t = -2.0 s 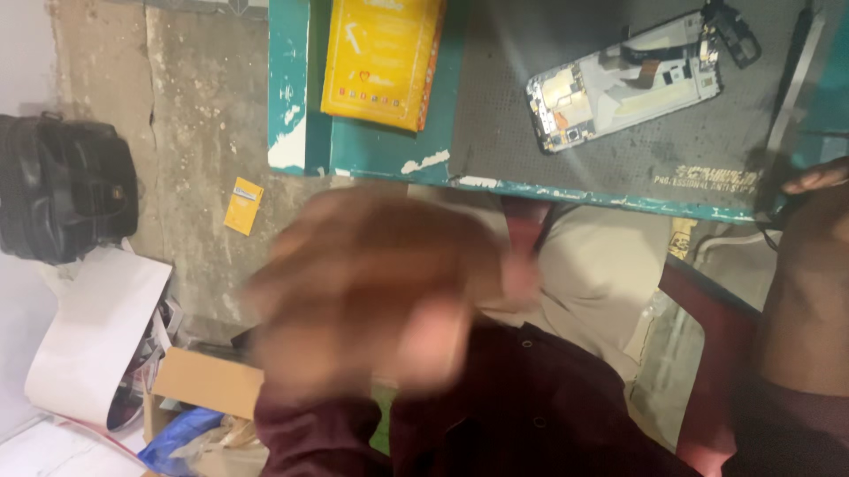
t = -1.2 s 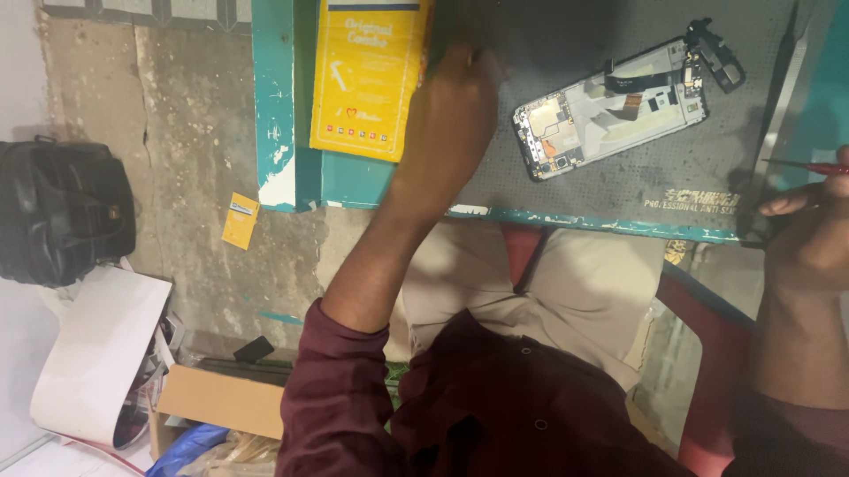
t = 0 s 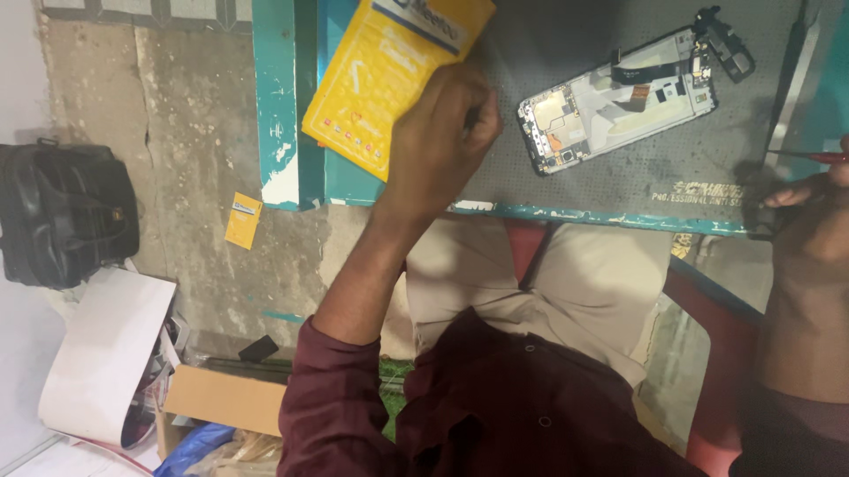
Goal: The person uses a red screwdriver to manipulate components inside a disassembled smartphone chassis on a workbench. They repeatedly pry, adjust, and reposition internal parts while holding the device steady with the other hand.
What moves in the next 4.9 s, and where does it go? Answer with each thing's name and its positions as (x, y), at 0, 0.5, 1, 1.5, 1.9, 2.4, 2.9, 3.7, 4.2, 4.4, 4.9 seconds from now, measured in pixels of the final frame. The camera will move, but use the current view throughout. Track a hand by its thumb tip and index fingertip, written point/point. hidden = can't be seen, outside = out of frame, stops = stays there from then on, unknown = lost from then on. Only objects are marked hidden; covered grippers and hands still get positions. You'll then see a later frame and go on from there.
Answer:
red screwdriver: (828, 158) (828, 158) (825, 160) (826, 161) (826, 146) (824, 150) (750, 218) (729, 239) (725, 241) (721, 244) (689, 226)
yellow Meetoo pouch: (395, 69) (381, 63) (378, 73) (361, 94) stops
left hand: (492, 92)/(479, 91) (486, 46)/(476, 15) (432, 44)/(420, 28) (442, 135)/(433, 136) (416, 81)/(401, 79) (504, 167)/(483, 164) (542, 194)/(523, 182) (547, 209)/(532, 193) (552, 211)/(538, 194) (552, 211)/(537, 194) (556, 216)/(546, 198)
right hand: (844, 179)/(812, 175) (841, 181)/(817, 161) (836, 190)/(823, 169) (840, 191)/(808, 182) (828, 181)/(795, 179) (808, 167)/(810, 158) (678, 206)/(691, 203) (636, 213)/(649, 199) (635, 216)/(643, 196) (638, 221)/(649, 209) (620, 217)/(743, 250)

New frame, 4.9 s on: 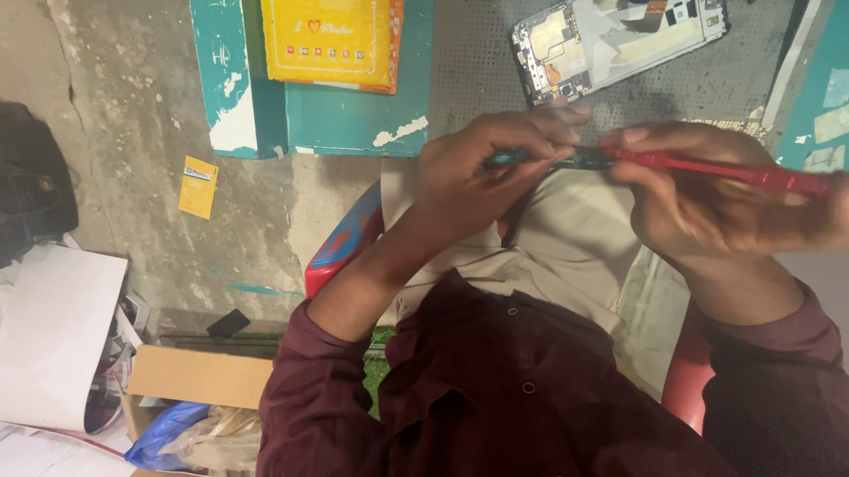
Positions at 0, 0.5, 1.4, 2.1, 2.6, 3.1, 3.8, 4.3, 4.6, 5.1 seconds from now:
disassembled smartphone chassis: (618, 38) (614, 38) (619, 33) (621, 36) (618, 35) (604, 33) stops
red screwdriver: (716, 168) (680, 79) (615, 56) (597, 61) (584, 58) (559, 64) (549, 77) (546, 60) (545, 67) (550, 67)
left hand: (557, 166)/(548, 144) (539, 156)/(536, 95) (494, 103)/(527, 57) (500, 100)/(531, 58) (481, 94)/(506, 64) (485, 109)/(506, 41) (491, 108)/(502, 36) (491, 105)/(502, 39) (491, 99)/(492, 29) (491, 101)/(491, 27)
right hand: (629, 164)/(793, 192) (594, 111)/(776, 84) (587, 70)/(679, 23) (586, 62)/(640, 20) (545, 82)/(621, 32) (551, 86)/(582, 24) (550, 97)/(563, 58) (532, 90)/(579, 23) (549, 75)/(568, 42) (534, 83)/(571, 42)

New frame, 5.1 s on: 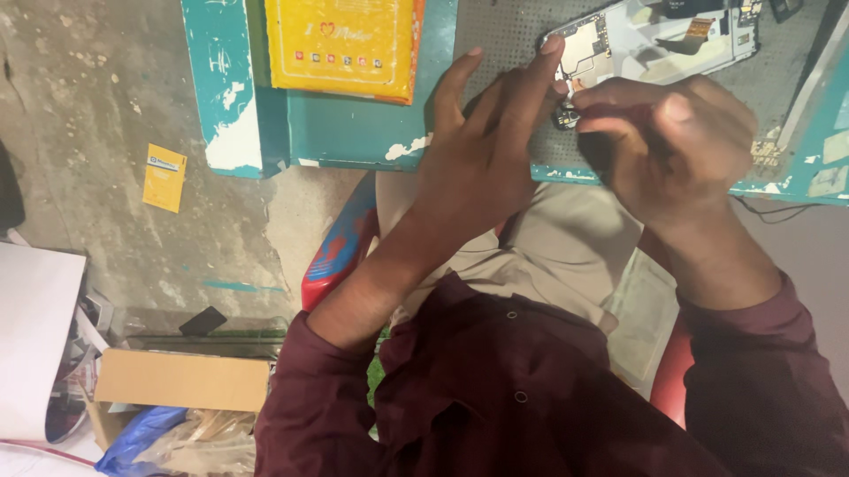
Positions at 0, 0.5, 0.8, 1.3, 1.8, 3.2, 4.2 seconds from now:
disassembled smartphone chassis: (651, 52) (650, 52) (652, 49) (657, 47) (653, 41) (625, 67) (623, 66)
red screwdriver: (626, 113) (626, 117) (836, 55) outside hidden outside outside
left hand: (523, 122)/(541, 49) (527, 127)/(543, 45) (520, 112)/(545, 42) (572, 140)/(554, 29) (564, 120)/(553, 25) (511, 121)/(544, 16) (509, 126)/(545, 19)
right hand: (578, 110)/(671, 99) (600, 113)/(670, 115) (808, 82)/outside (833, 73)/(841, 57) (845, 80)/outside (686, 109)/(735, 39) (699, 93)/(724, 58)

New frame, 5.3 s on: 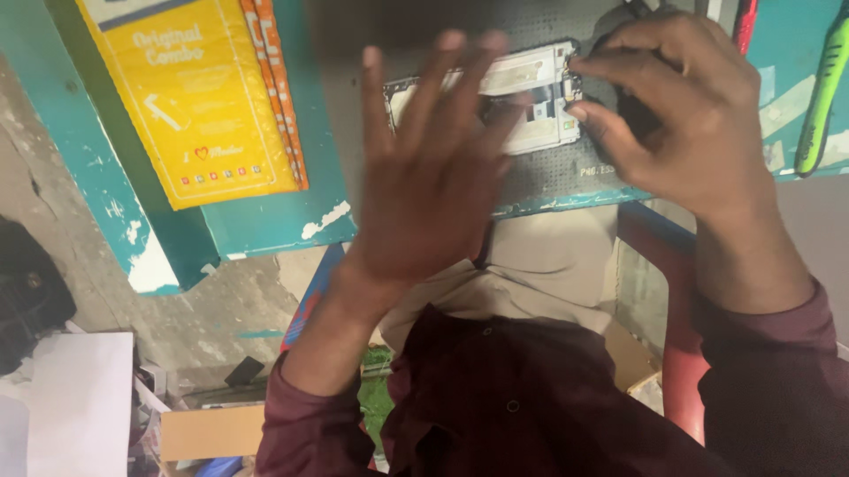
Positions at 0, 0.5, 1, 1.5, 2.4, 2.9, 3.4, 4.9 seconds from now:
left hand: (500, 159)/(513, 106) (540, 135)/(546, 96) (543, 130)/(542, 90) (548, 134)/(546, 96) (542, 121)/(544, 98) (542, 134)/(536, 121) (539, 135)/(536, 122) (553, 140)/(552, 98)
right hand: (581, 111)/(589, 71) (576, 104)/(588, 66) (571, 117)/(585, 80) (568, 116)/(589, 80) (570, 112)/(593, 65) (562, 126)/(594, 62) (565, 129)/(599, 79) (574, 112)/(585, 72)

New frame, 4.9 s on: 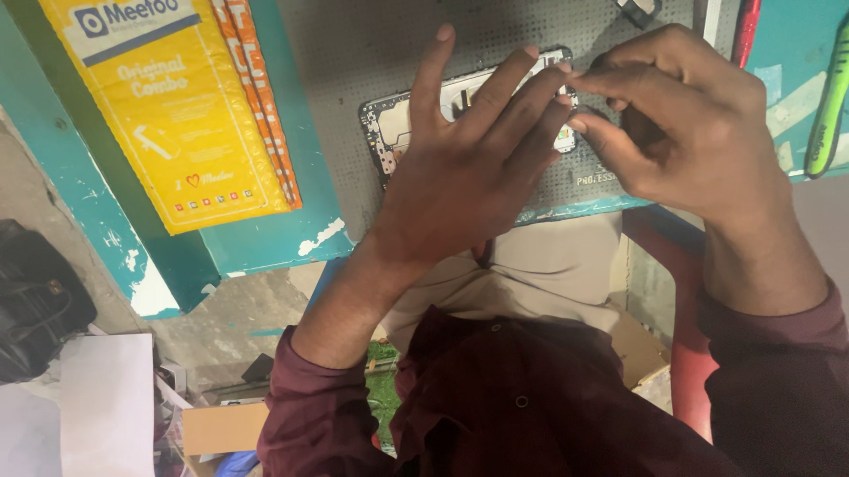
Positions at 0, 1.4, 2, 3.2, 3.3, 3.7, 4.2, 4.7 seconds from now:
disassembled smartphone chassis: (468, 114) (468, 116) (479, 126) (485, 115) (484, 110) (481, 123) (469, 137) (435, 144)
left hand: (553, 152)/(550, 109) (543, 149)/(545, 118) (461, 181)/(427, 131) (461, 168)/(417, 122) (461, 165)/(413, 128) (466, 172)/(417, 127) (402, 157)/(395, 129) (382, 139)/(368, 111)
right hand: (575, 121)/(585, 82) (617, 101)/(584, 101) (634, 95)/(600, 90) (665, 98)/(619, 91) (663, 92)/(620, 87) (663, 100)/(617, 94) (640, 104)/(611, 98) (474, 128)/(460, 129)

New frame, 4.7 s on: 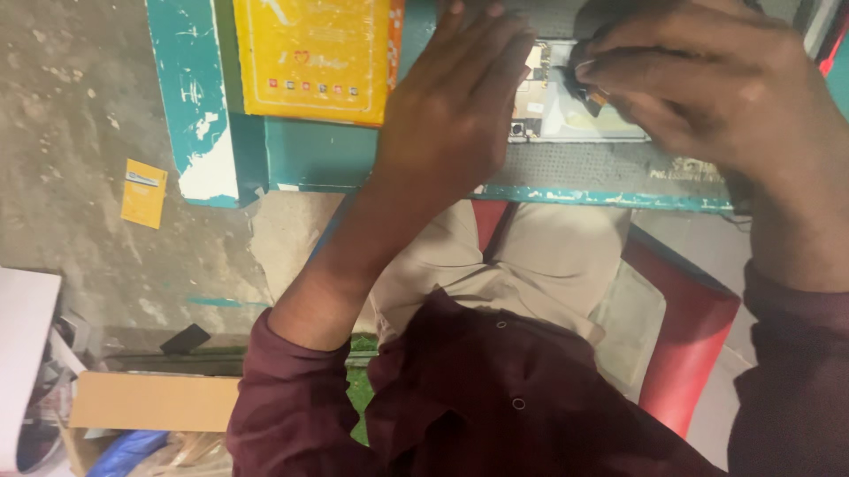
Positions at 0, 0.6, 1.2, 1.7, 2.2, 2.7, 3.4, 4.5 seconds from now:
disassembled smartphone chassis: (573, 90) (541, 89) (548, 90) (546, 90) (549, 91) (546, 95) (553, 94) (570, 84)
left hand: (517, 75)/(524, 40) (498, 87)/(520, 42) (499, 91)/(519, 46) (500, 86)/(519, 44) (500, 92)/(518, 49) (500, 95)/(523, 47) (500, 90)/(524, 50) (511, 107)/(548, 74)
right hand: (615, 83)/(607, 80) (548, 85)/(546, 67) (572, 60)/(550, 74) (565, 58)/(550, 70) (559, 63)/(547, 72) (563, 68)/(547, 72) (604, 85)/(565, 68) (736, 76)/(678, 59)

